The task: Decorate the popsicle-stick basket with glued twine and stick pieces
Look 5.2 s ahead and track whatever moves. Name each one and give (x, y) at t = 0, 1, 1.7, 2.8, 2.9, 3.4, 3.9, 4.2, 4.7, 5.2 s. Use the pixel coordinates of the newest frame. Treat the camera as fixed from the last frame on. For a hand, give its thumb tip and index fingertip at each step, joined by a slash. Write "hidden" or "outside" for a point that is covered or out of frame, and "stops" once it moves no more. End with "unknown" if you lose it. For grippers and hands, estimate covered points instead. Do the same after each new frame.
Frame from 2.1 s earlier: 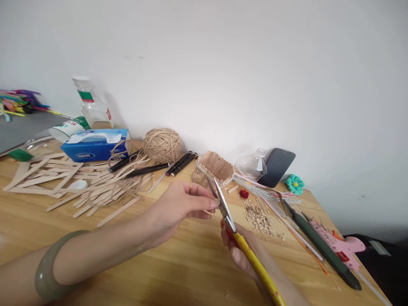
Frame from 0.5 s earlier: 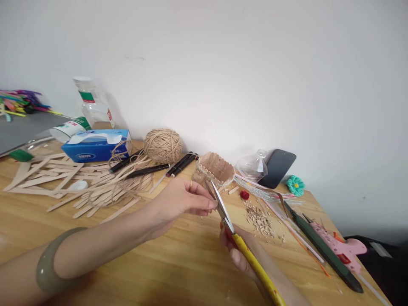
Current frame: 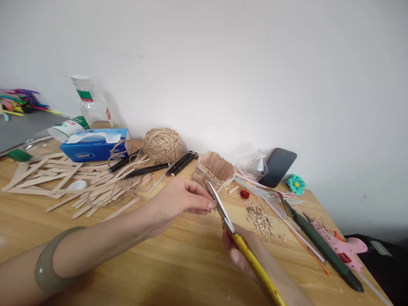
scissors with red and yellow handles: (231, 227) (238, 220) (231, 223) (230, 225) (230, 225) (231, 225) (231, 224) (231, 224) (233, 225) (239, 218)
small wooden stick piece: (215, 205) (217, 204) (216, 201) (219, 200) (218, 200) (218, 200) (217, 200) (217, 201) (218, 201) (215, 195)
left hand: (217, 205)/(213, 203) (220, 204)/(212, 204) (219, 198)/(211, 198) (223, 199)/(215, 201) (223, 199)/(215, 201) (222, 199)/(214, 201) (222, 199)/(214, 201) (223, 199)/(214, 202) (224, 199)/(214, 202) (219, 193)/(215, 192)
right hand: (226, 248)/(229, 253) (235, 242)/(235, 251) (231, 246)/(224, 254) (230, 246)/(223, 255) (227, 245)/(224, 254) (227, 249)/(224, 250) (226, 243)/(228, 249) (223, 243)/(227, 247) (228, 247)/(236, 254) (240, 234)/(236, 254)

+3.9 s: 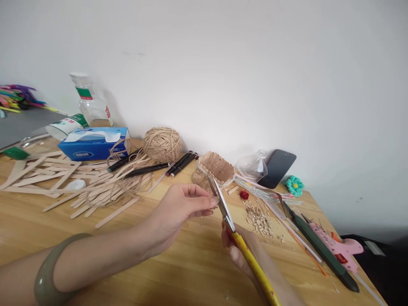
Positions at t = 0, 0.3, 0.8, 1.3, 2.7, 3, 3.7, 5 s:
scissors with red and yellow handles: (231, 226) (231, 227) (233, 228) (239, 221) (230, 227) stops
left hand: (223, 202)/(214, 204) (223, 202)/(215, 204) (225, 202)/(215, 204) (219, 196)/(216, 194) (223, 201)/(215, 203) (223, 202)/(215, 204) (222, 202)/(214, 204) (221, 204)/(217, 198)
right hand: (226, 246)/(228, 251) (224, 246)/(227, 249) (228, 250)/(235, 256) (240, 237)/(236, 256) (225, 250)/(219, 246) (223, 251)/(221, 248) (225, 250)/(229, 253) (237, 242)/(228, 262)

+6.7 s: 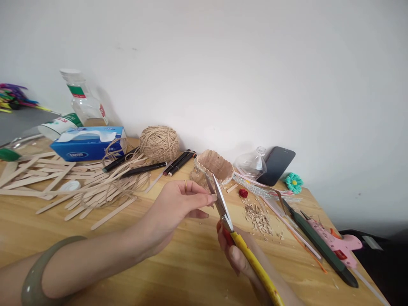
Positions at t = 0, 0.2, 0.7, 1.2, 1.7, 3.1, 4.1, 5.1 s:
scissors with red and yellow handles: (230, 226) (230, 226) (232, 223) (236, 221) (230, 228) (231, 229) (231, 230) (259, 211)
small wooden stick piece: (216, 198) (216, 199) (214, 197) (213, 196) (217, 201) (215, 202) (215, 202) (223, 227)
left hand: (219, 196)/(211, 200) (219, 197)/(210, 200) (216, 195)/(210, 195) (216, 198)/(214, 194) (220, 199)/(213, 200) (220, 201)/(210, 203) (218, 202)/(209, 202) (222, 226)/(222, 220)

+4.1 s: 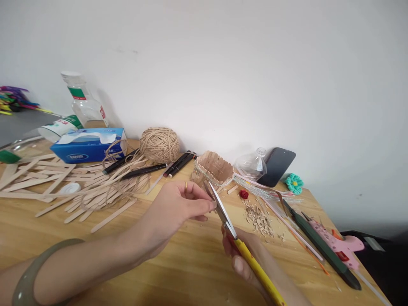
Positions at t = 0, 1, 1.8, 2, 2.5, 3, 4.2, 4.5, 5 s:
scissors with red and yellow handles: (233, 232) (260, 213) (257, 208) (253, 207) (245, 225) (246, 230) stops
small wooden stick piece: (215, 204) (224, 229) (229, 229) (226, 224) (198, 184) (212, 201) (218, 181) stops
popsicle-stick basket: (213, 171) (213, 171) (213, 171) (213, 171) (213, 171) (213, 171) (209, 181) (209, 180) (211, 185)
left hand: (218, 204)/(210, 204) (223, 228)/(223, 221) (230, 234)/(230, 228) (224, 219)/(223, 221) (203, 184)/(197, 184) (213, 200)/(209, 201) (211, 183)/(215, 179) (210, 183)/(213, 179) (222, 182)/(219, 177)
right hand: (233, 260)/(234, 261) (224, 232)/(229, 229) (225, 229)/(231, 225) (225, 229)/(231, 226) (258, 237)/(251, 228) (220, 210)/(215, 211) (222, 186)/(218, 193) (221, 187)/(218, 198) (225, 184)/(227, 187)

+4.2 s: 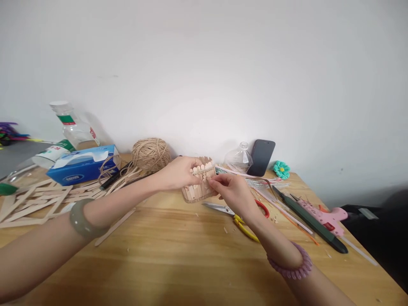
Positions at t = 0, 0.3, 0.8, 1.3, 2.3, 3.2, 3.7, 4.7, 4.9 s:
small wooden stick piece: (207, 178) (206, 178) (206, 177) (205, 180) (207, 181) (205, 180) (208, 189) (212, 187) (214, 189)
popsicle-stick basket: (200, 179) (199, 178) (200, 182) (199, 186) (200, 191) (199, 189) (198, 185) stops
left hand: (200, 180)/(205, 176) (199, 181)/(202, 177) (207, 177)/(206, 173) (206, 182)/(206, 177) (209, 185)/(209, 179) (206, 183)/(206, 179) (198, 181)/(205, 175) (200, 184)/(206, 177) (200, 185)/(206, 178)
right hand: (211, 181)/(208, 189) (210, 183)/(209, 192) (211, 179)/(213, 181) (209, 183)/(208, 185) (215, 185)/(208, 187) (210, 183)/(205, 182) (210, 187)/(213, 190) (216, 191)/(216, 187) (216, 190)/(218, 182)

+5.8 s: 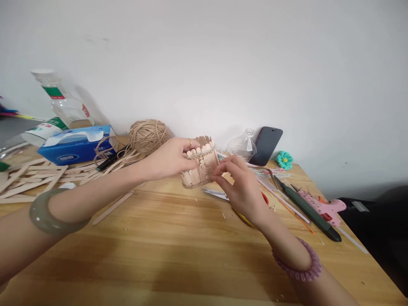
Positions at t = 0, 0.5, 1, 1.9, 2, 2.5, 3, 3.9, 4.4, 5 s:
scissors with red and yellow handles: (226, 197) (226, 197) (226, 197) (306, 185) (324, 177) (308, 177) (271, 164) (247, 170) (250, 171) (254, 171)
small wooden stick piece: (210, 173) (247, 179) (228, 179) (182, 153) (182, 156) (182, 154) (192, 159) (222, 182) hidden hidden
blue tissue box: (76, 145) (76, 145) (76, 145) (76, 145) (76, 145) (76, 145) (76, 145) (76, 145) (76, 145) (61, 129)
left hand: (197, 163)/(206, 158) (198, 169)/(204, 164) (226, 176)/(227, 183) (183, 154)/(181, 155) (184, 157)/(181, 158) (184, 155)/(181, 156) (190, 159)/(191, 161) (223, 181)/(216, 180) (200, 184)/(199, 184) (53, 123)/(38, 126)
right hand: (216, 173)/(216, 177) (247, 176)/(248, 178) (231, 180)/(231, 175) (273, 201)/(278, 196) (281, 191)/(285, 189) (280, 188)/(275, 182) (251, 177)/(253, 175) (222, 182)/(226, 180) unknown

